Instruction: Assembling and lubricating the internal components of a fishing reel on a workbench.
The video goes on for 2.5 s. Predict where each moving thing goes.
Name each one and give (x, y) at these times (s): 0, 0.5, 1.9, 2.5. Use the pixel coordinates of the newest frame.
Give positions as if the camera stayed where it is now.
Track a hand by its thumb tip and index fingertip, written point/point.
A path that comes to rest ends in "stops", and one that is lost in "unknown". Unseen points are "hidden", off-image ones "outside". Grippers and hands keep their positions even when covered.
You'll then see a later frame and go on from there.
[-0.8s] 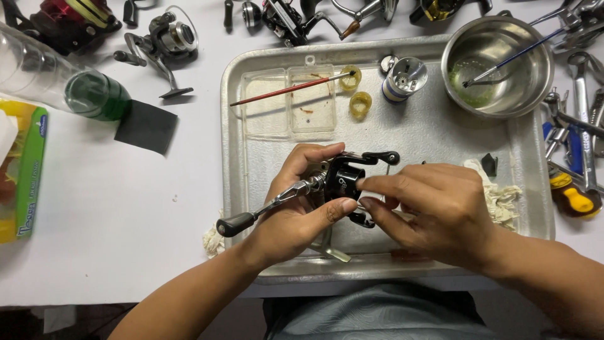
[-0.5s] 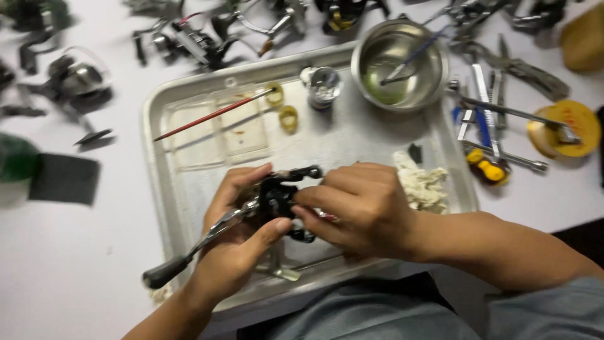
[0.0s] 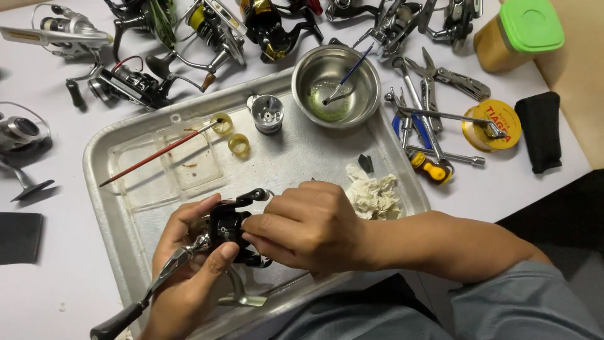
black spinning reel with silver crank: (226, 229) (226, 229) (205, 227) (204, 227)
long metal socket wrench: (444, 115) (444, 115) (445, 110) (447, 78)
left hand: (231, 245)/(217, 201) (228, 242)/(224, 200) (184, 224)/(206, 192) (185, 230)/(202, 193)
right hand: (244, 233)/(250, 224) (246, 237)/(253, 227) (456, 102)/(458, 99) (469, 109)/(456, 101)

